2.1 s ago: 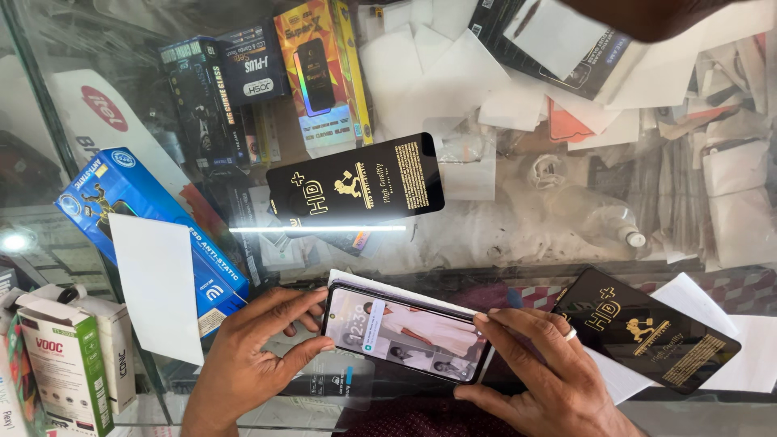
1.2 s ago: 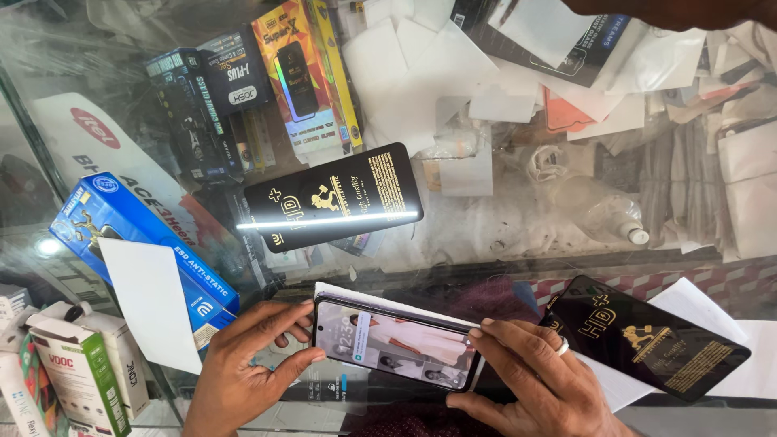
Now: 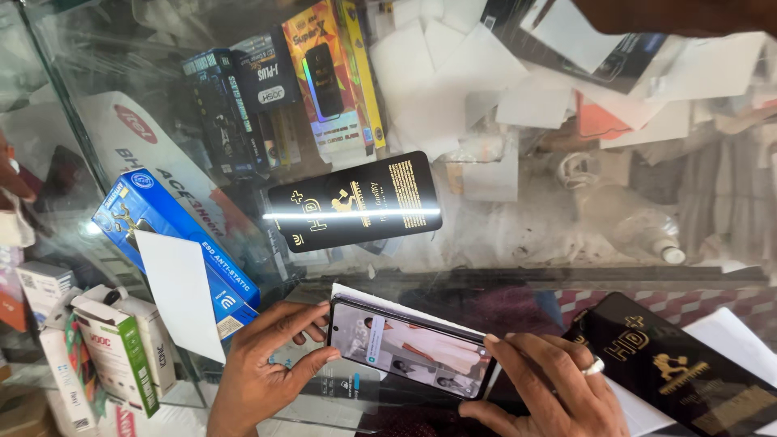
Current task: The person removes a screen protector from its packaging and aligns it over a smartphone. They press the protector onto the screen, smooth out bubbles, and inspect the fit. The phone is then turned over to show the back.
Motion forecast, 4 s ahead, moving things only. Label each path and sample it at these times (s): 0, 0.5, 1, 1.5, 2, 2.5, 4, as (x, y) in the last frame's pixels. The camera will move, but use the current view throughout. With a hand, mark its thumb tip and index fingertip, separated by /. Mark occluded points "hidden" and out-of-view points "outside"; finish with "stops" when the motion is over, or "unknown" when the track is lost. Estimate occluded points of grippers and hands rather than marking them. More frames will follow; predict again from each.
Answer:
purple smartphone: (409, 347) (409, 347) (409, 347) (409, 347) (409, 347) (409, 347) (397, 334)
clear glass screen protector: (412, 344) (412, 347) (405, 357) (395, 379) (393, 375) (387, 373) (380, 354)
left hand: (336, 355)/(325, 301) (335, 356)/(323, 303) (329, 374)/(322, 317) (320, 377)/(313, 334) (328, 379)/(314, 343) (325, 375)/(310, 340) (347, 382)/(331, 298)
right hand: (468, 412)/(498, 343) (466, 399)/(498, 341) (465, 408)/(495, 350) (464, 417)/(485, 378) (470, 425)/(485, 372) (463, 434)/(481, 370) (414, 389)/(407, 318)

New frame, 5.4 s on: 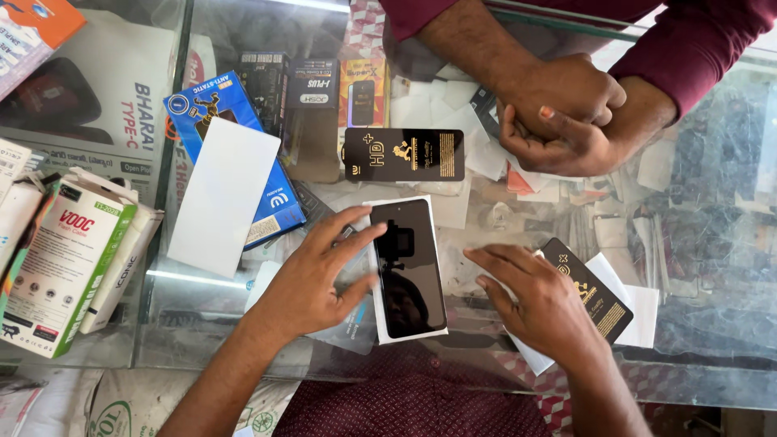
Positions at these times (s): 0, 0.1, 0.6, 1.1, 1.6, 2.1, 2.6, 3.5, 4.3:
left hand: (375, 283)/(381, 226) (388, 317)/(383, 215) (399, 353)/(393, 214) (399, 351)/(387, 212) (398, 352)/(385, 212) (396, 358)/(387, 216) (395, 357)/(387, 218) (392, 357)/(388, 218) (403, 352)/(383, 213)
right hand: (480, 285)/(472, 253) (468, 273)/(465, 234) (425, 270)/(442, 194) (433, 310)/(455, 221) (437, 332)/(458, 230) (440, 317)/(465, 226) (441, 308)/(466, 227) (434, 317)/(466, 229) (423, 326)/(460, 227)

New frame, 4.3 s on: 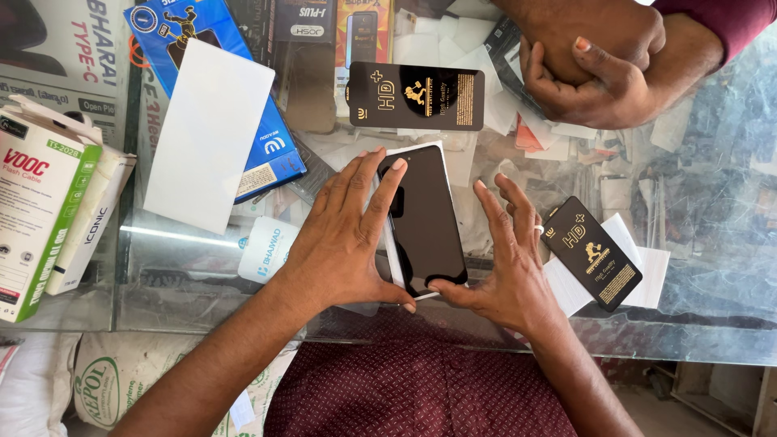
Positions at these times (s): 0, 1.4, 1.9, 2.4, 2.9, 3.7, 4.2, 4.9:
purple smartphone: (422, 221) (439, 226) (454, 224) (375, 212) (130, 337) (56, 420) (120, 329) (167, 313)
clear glass screen protector: (422, 221) (439, 226) hidden hidden hidden hidden hidden hidden
blue anti-static box: (216, 97) (216, 97) (216, 97) (216, 97) (216, 97) (216, 97) (230, 92) (366, 73)
white rectangular sheet: (209, 136) (209, 136) (209, 136) (209, 136) (209, 136) (209, 136) (233, 142) (335, 134)
black HD+ protector backing card: (591, 254) (591, 254) (591, 254) (591, 254) (634, 243) (644, 285) stops
left hand: (412, 315)/(399, 165) (404, 274)/(388, 151) (430, 254)/(392, 158) (371, 233)/(367, 203) (101, 367)/(144, 340) outside/(58, 403) (84, 331)/(110, 281) (146, 311)/(171, 264)
right hand: (433, 289)/(480, 185) (422, 300)/(503, 217) (445, 291)/(500, 224) (461, 329)/(523, 261) (592, 282)/(641, 232) (575, 348)/(602, 337) (226, 154)/(245, 13) (305, 85)/(299, 28)

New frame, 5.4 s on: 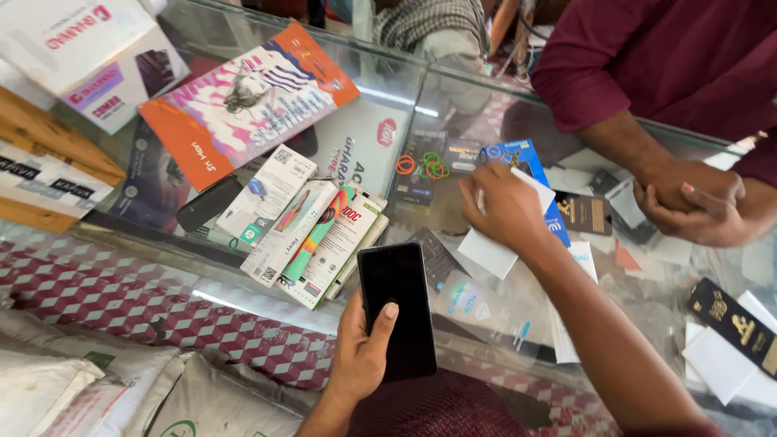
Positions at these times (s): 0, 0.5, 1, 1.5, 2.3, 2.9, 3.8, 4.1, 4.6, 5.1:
purple smartphone: (397, 311) (415, 304) (480, 310) (451, 263) (446, 254) (400, 306) (407, 282) (411, 275) (459, 300) (460, 312)
orange rubber band: hidden hidden (504, 273) (464, 253) (463, 272) (417, 304) (395, 315) (403, 308) (437, 329) (437, 341)
green rubber band: hidden hidden hidden hidden hidden hidden (441, 163) (451, 167) (476, 228) (478, 241)
left hand: (391, 304)/(393, 281) (411, 301)/(409, 280) (480, 307)/(477, 291) (445, 256)/(449, 241) (437, 242)/(444, 232) (366, 310)/(414, 275) (408, 273)/(389, 246) (414, 265)/(400, 228) (459, 286)/(469, 252) (460, 289)/(474, 262)
right hand: (466, 195)/(479, 194) (547, 407)/(558, 414) (497, 306)/(487, 256) (475, 310)/(475, 279) (473, 322)/(481, 278) (426, 191)/(428, 176) (435, 180)/(436, 175) (460, 176)/(461, 170) (495, 224)/(474, 225) (495, 246)/(471, 245)

